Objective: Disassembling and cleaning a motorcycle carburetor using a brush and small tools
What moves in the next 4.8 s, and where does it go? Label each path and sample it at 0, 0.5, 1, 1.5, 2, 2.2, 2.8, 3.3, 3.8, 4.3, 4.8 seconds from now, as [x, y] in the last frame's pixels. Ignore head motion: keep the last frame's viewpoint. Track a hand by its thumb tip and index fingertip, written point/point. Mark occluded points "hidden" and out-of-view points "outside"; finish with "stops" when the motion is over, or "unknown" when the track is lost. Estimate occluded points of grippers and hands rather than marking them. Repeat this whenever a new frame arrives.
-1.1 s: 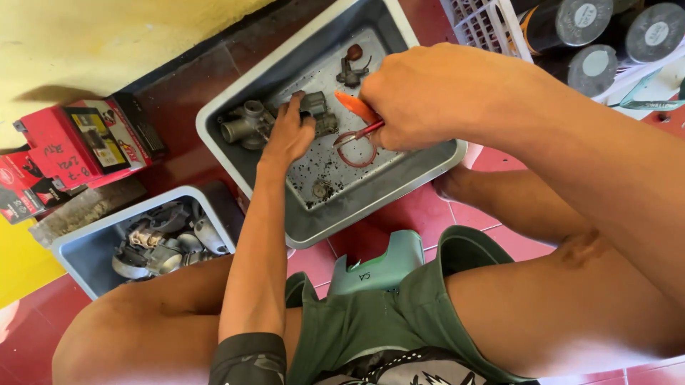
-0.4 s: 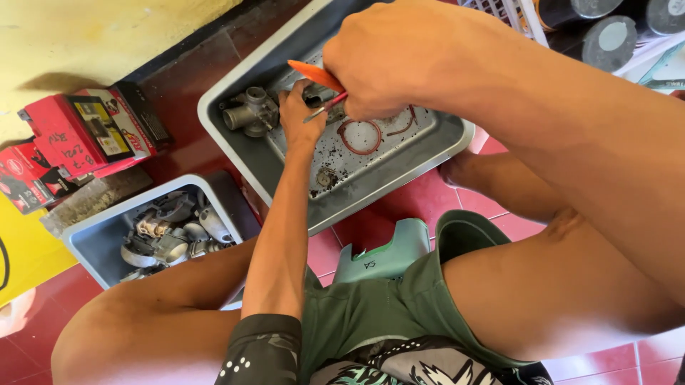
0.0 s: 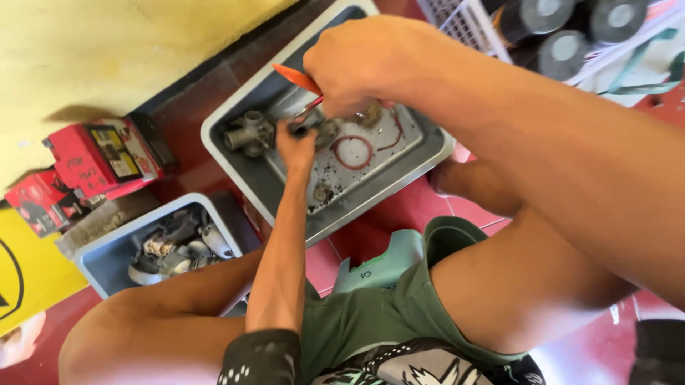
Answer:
grey metal carburetor body: [310, 128] [265, 154] [38, 364] outside outside outside [39, 342] [31, 312] [38, 275] [35, 261] outside
orange-handled paintbrush: [305, 82] [348, 50] [362, 153] [376, 162] [104, 59] hidden hidden hidden [6, 373] outside hidden
left hand: [312, 130]/[302, 121] [265, 175]/[225, 172] [55, 377]/outside outside outside outside outside [111, 324]/outside [111, 267]/outside [113, 261]/outside [53, 262]/outside
right hand: [353, 91]/[360, 109] [369, 71]/[378, 57] [375, 151]/[380, 152] [387, 163]/[389, 156] [42, 48]/[98, 92] unknown

